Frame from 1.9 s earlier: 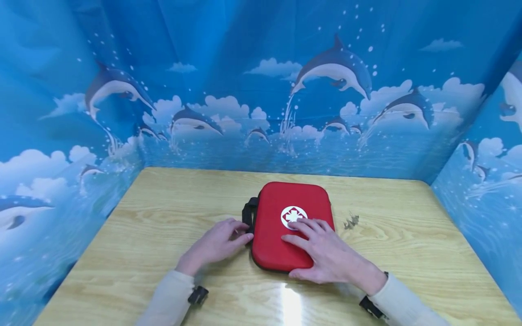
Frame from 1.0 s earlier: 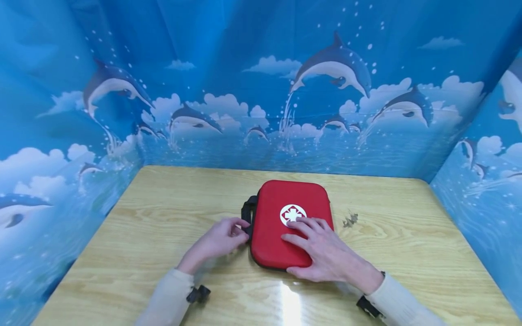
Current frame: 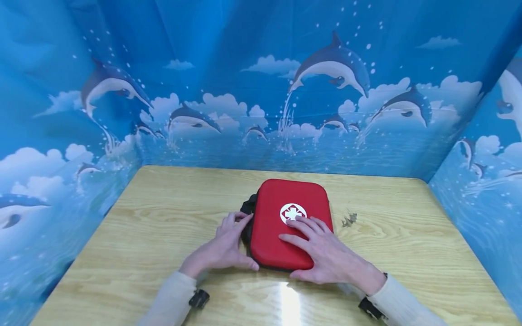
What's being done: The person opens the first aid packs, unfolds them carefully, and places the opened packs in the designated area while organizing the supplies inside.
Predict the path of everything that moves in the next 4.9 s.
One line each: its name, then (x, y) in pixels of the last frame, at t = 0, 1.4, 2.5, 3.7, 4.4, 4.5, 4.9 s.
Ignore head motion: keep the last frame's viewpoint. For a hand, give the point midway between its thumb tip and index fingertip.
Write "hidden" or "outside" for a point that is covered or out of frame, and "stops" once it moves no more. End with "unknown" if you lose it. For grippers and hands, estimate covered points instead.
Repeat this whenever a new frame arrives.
red first aid case: (290, 224) (298, 220) (313, 219) (313, 211) (314, 207) (314, 208) (314, 212)
left hand: (256, 238) (258, 238) (252, 234) (247, 228) unknown
right hand: (284, 257) (320, 235) (359, 223) (381, 219) (391, 224) (392, 226) (391, 237)

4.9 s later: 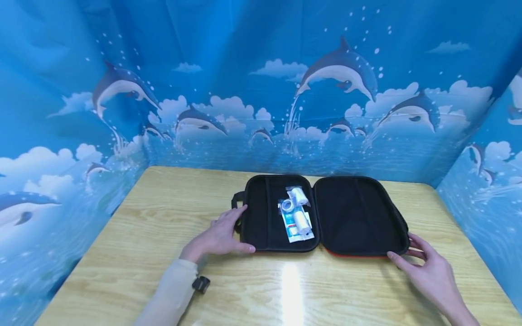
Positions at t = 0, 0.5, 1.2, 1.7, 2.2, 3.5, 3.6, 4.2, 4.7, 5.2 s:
wrapped white gauze roll: (302, 222) (302, 222) (302, 222) (302, 222) (301, 219) (314, 214) (316, 214) (335, 211) (351, 213) (365, 213)
right hand: (398, 243) (395, 248) (340, 223) (306, 221) (295, 220) (310, 215) (312, 215) (334, 211) (350, 213) (364, 213)

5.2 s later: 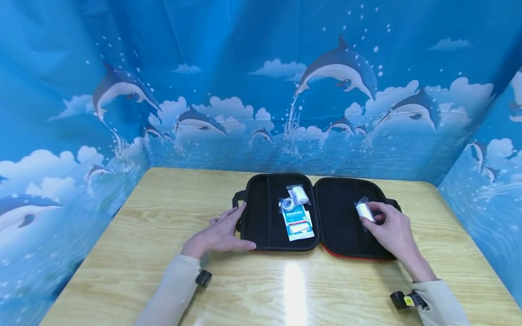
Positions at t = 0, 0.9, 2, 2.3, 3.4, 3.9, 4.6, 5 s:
wrapped white gauze roll: (365, 213) (378, 213) (366, 213) (356, 219) (348, 221) stops
right hand: (365, 212) (376, 212) (366, 210) (360, 209) (358, 211) (354, 205) (326, 199) (312, 195)

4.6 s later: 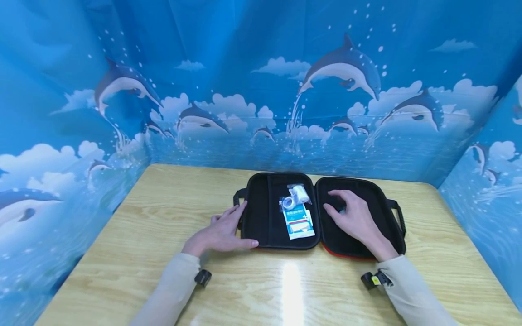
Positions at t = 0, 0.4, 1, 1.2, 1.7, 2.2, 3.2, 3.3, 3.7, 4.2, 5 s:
wrapped white gauze roll: (300, 194) (300, 194) (300, 194) (300, 193) (301, 195) (302, 196) (317, 202) (317, 202) (319, 201) (338, 198) (370, 206)
right hand: (327, 199) (313, 194) (301, 195) (299, 195) (298, 201) (300, 199) (316, 203) (315, 202) (319, 200) (339, 197) (372, 205)

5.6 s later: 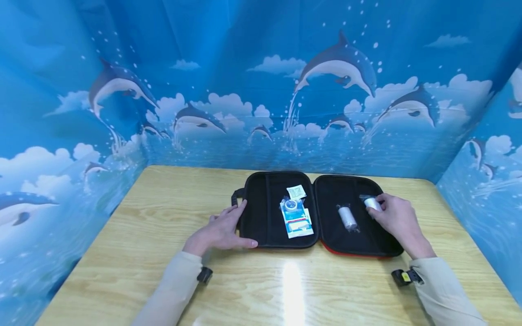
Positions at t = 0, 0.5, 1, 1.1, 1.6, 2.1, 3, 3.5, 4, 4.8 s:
wrapped white gauze roll: (373, 205) (373, 204) (368, 203) (367, 203) (361, 202) (356, 204) (350, 208) (344, 209) stops
right hand: (373, 206) (371, 207) (368, 204) (367, 204) (363, 202) (363, 200) (356, 199) (355, 200) (347, 195) (306, 198)

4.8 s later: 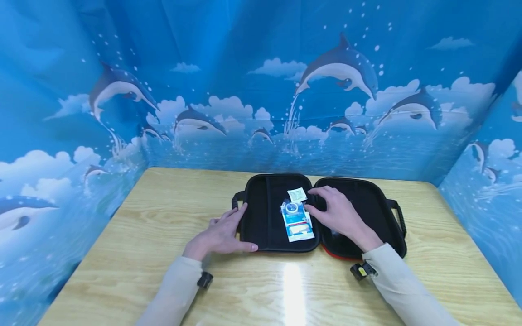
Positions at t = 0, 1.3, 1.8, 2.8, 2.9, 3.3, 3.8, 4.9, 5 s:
wrapped medical tape roll: (291, 208) (292, 209) (293, 210) (309, 207) (312, 207) (328, 208) (341, 210) (365, 213) (368, 214)
right hand: (307, 201) (290, 213) (291, 214) (307, 212) (310, 212) (326, 212) (339, 214) (365, 216) (368, 217)

